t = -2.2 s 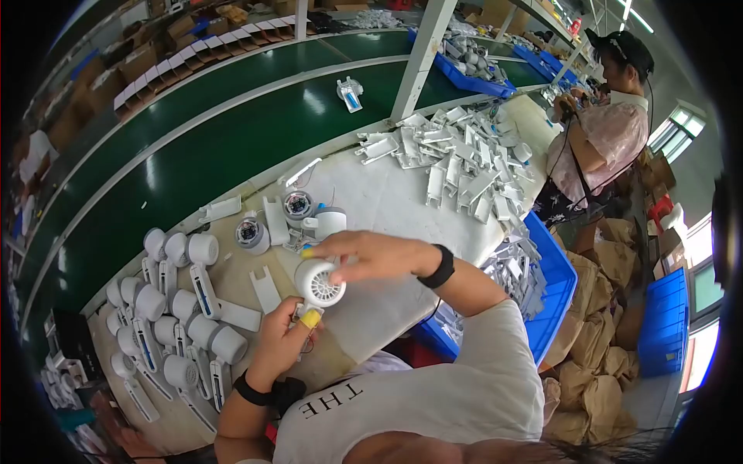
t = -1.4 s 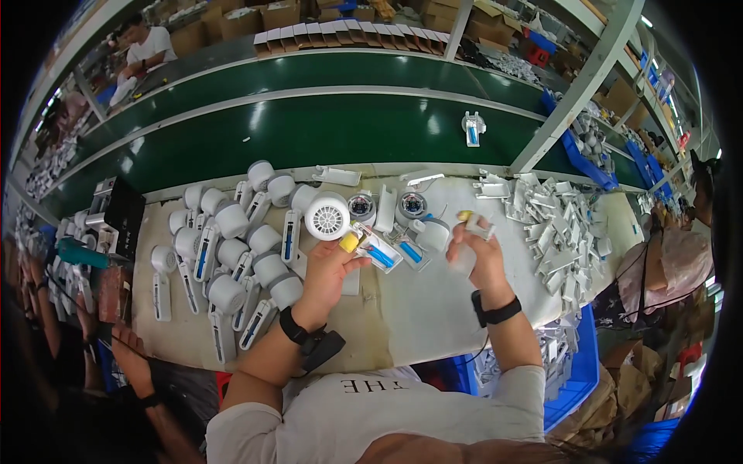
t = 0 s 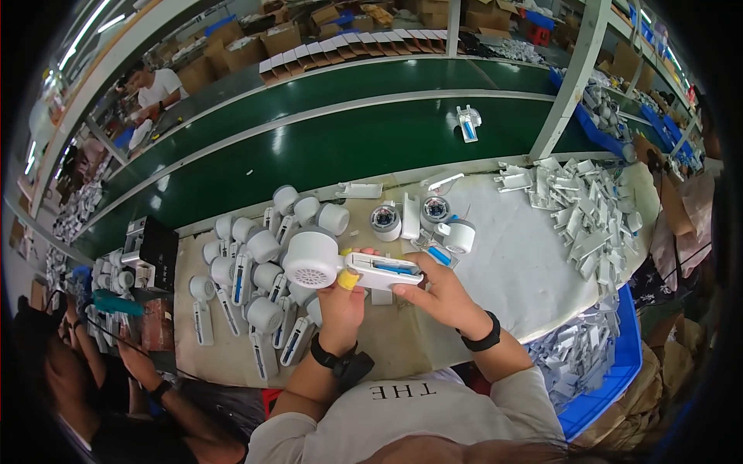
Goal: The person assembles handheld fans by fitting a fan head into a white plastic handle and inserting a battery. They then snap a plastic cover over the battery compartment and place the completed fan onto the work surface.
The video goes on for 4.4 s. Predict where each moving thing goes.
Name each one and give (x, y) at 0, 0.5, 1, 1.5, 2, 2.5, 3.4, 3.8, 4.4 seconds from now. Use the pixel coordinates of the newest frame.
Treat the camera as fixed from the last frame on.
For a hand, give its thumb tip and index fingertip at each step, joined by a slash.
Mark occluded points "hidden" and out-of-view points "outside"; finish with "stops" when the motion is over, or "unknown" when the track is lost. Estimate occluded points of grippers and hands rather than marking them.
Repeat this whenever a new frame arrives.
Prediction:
white handheld fan: (342, 264) (337, 264) (167, 287) hidden hidden hidden hidden hidden hidden
white handheld fan: (468, 123) (468, 123) (468, 123) (448, 110) (414, 325) (527, 452) (547, 275) (460, 255) (439, 203)
left hand: (351, 271)/(352, 249) (356, 274)/(357, 253) (172, 305)/(158, 295) (164, 306)/(151, 294) (393, 256)/(408, 241) (435, 286)/(455, 285) (459, 270)/(464, 269) (427, 272)/(425, 262) (402, 256)/(402, 253)
right hand: (398, 289)/(400, 268) (388, 311)/(400, 291) (459, 146)/(462, 141) (447, 128)/(450, 135) (421, 287)/(430, 277) (486, 319)/(468, 258) (505, 276)/(508, 226) (482, 272)/(479, 226) (431, 234)/(421, 203)

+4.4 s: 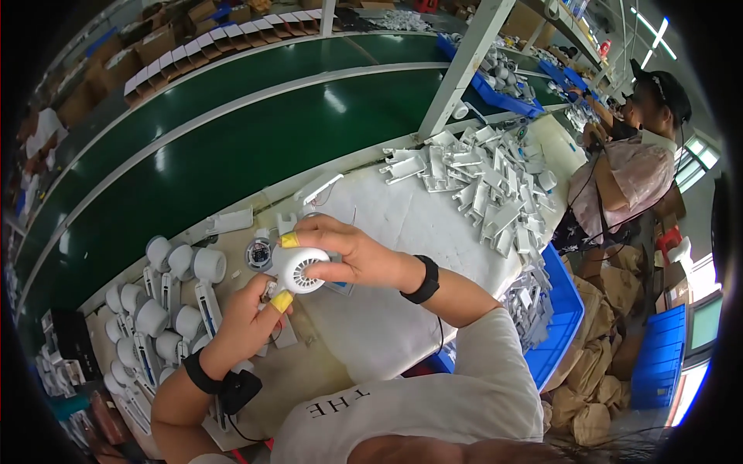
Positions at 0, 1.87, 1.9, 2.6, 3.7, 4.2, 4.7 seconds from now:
white handheld fan: (295, 274) (165, 391) (159, 403) (87, 325) hidden hidden hidden
white handheld fan: (336, 262) (336, 262) (336, 262) (336, 262) (346, 267) (351, 260) (354, 261)
left hand: (287, 300)/(287, 294) (273, 300)/(248, 262) (268, 309)/(244, 268) (89, 340)/(86, 334) (308, 278)/(328, 265) (327, 281)/(328, 275) (326, 285)/(327, 278)
right hand: (309, 274)/(288, 241) (334, 310)/(328, 280) (334, 318)/(328, 282) (360, 252)/(356, 243) (377, 286)/(363, 229) (377, 262)/(361, 229) (377, 269)/(368, 223)

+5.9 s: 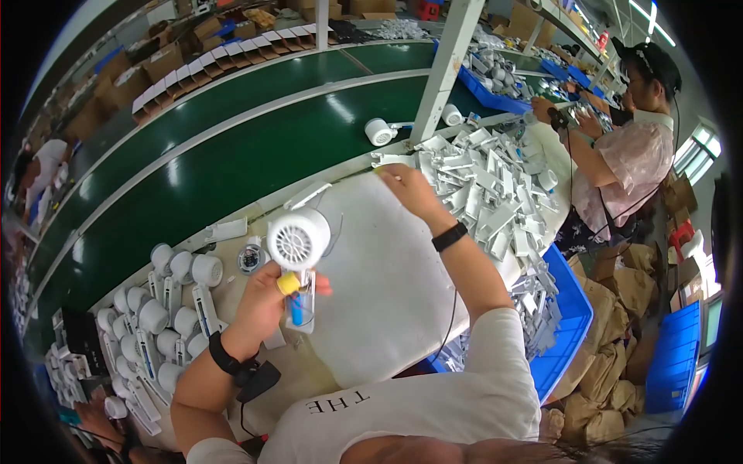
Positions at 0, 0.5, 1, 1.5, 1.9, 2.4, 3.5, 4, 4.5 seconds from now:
white handheld fan: (298, 260) (267, 220) (268, 233) (277, 199) (272, 197) (89, 346) hidden hidden hidden
white handheld fan: (384, 131) (384, 131) (384, 131) (384, 131) (384, 131) (384, 131) (271, 231) (289, 295) (313, 273)
white plastic battery cover: hidden (390, 142) (294, 237) (307, 240) (287, 269) hidden hidden hidden hidden
left hand: (306, 276)/(319, 269) (262, 232)/(270, 214) (273, 244)/(271, 225) (267, 230)/(265, 208) (244, 256)/(241, 225) (91, 357)/(87, 355) (273, 236)/(298, 230) (283, 265)/(295, 256) (293, 277)/(309, 269)
right hand: (387, 182)/(378, 176) (385, 157)/(389, 140) (305, 254)/(297, 210) (332, 249)/(324, 247) (303, 293)/(306, 263) (334, 261)/(331, 254) (297, 219)/(290, 229) (340, 291)/(331, 257) (356, 282)/(343, 222)

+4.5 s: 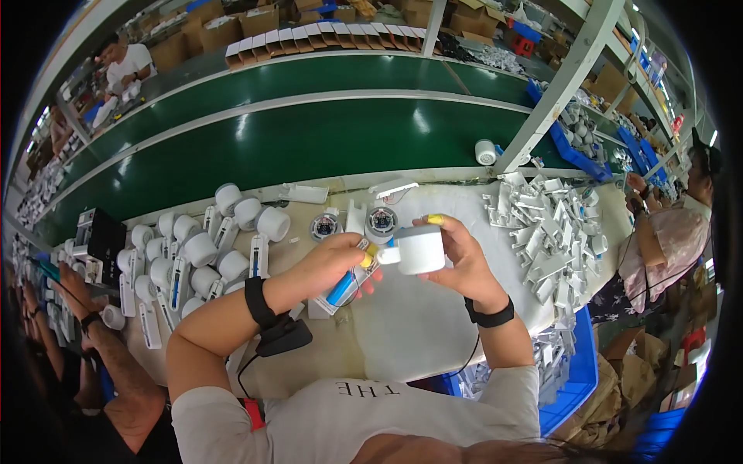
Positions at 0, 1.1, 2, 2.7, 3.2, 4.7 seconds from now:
white handheld fan: (392, 255) (391, 272) (350, 200) (344, 201) (355, 209) (341, 199)
white plastic battery cover: hidden hidden (508, 187) (397, 258) (414, 242) (387, 228)
left hand: (365, 254)/(379, 253) (379, 291)/(378, 278) (355, 210)/(363, 194) (361, 218)/(368, 199) (368, 221)/(372, 202) (360, 207)/(363, 182)
right hand: (421, 278)/(429, 219) (411, 282)/(400, 248) (489, 190)/(493, 183) (395, 251)/(395, 230) (397, 247)/(401, 214) (403, 246)/(402, 248)

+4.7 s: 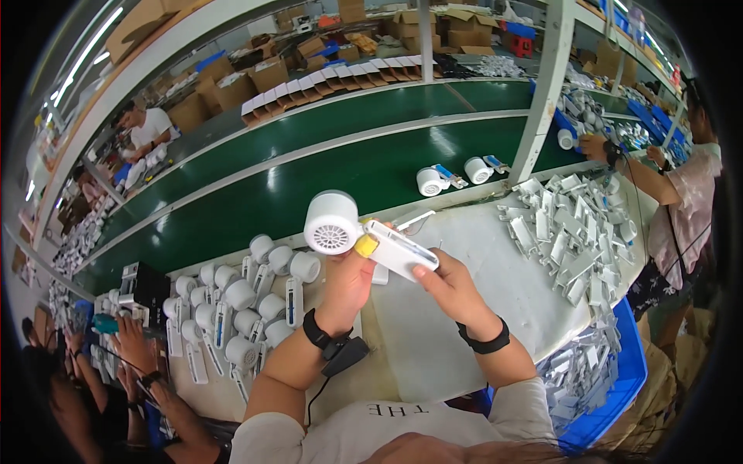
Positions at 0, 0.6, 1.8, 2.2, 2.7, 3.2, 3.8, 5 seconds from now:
white handheld fan: (358, 235) (308, 236) hidden hidden hidden hidden hidden hidden
white handheld fan: (438, 180) (438, 180) (405, 183) (413, 199) (409, 261) (409, 285) (406, 280) (426, 280)
white plastic battery cover: (398, 256) (319, 278) hidden hidden hidden hidden hidden hidden
left hand: (370, 240)/(371, 218) (310, 254)/(305, 234) (296, 261)/(302, 244) (390, 239)/(396, 205) (398, 260)/(412, 245) (397, 264)/(418, 278) (387, 262)/(405, 266) (406, 303)/(401, 286)
right hand: (414, 271)/(417, 272) (408, 293)/(406, 286) (413, 190)/(413, 178) (410, 200)/(398, 203) (428, 281)/(421, 273) (439, 292)/(421, 248) (442, 289)/(428, 258) (441, 293)/(427, 252)

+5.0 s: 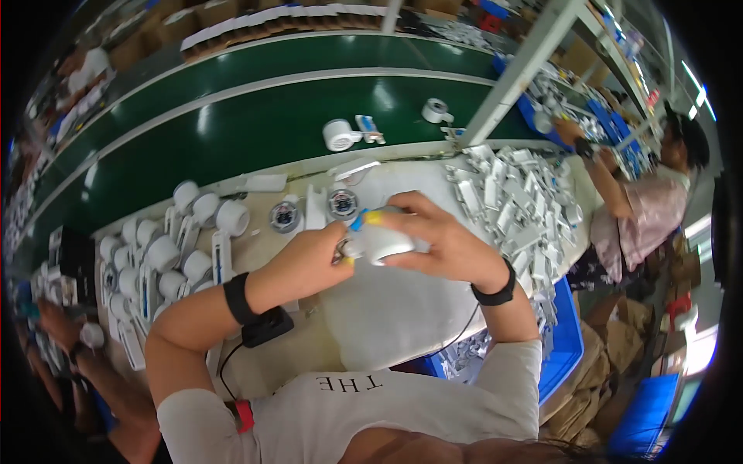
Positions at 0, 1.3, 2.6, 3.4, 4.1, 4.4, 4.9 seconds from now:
white handheld fan: (371, 240) (317, 177) (309, 196) (300, 177) (301, 161) (78, 239) hidden
white handheld fan: (351, 132) (351, 132) (351, 132) (351, 132) (351, 132) (351, 132) (234, 150)
white plastic battery cover: hidden (413, 244) (369, 228) (347, 206) (317, 223) hidden hidden
left hand: (350, 265)/(344, 245) (318, 187)/(331, 172) (324, 216)/(323, 193) (323, 193)/(319, 173) (303, 198)/(303, 169) (83, 249)/(72, 243) (102, 244)/(95, 228)
right hand: (394, 257)/(380, 211) (434, 255)/(432, 242) (365, 261)/(366, 210) (343, 222)/(358, 179) (326, 238)/(337, 224) (331, 203)/(329, 190) (268, 156)/(259, 139)

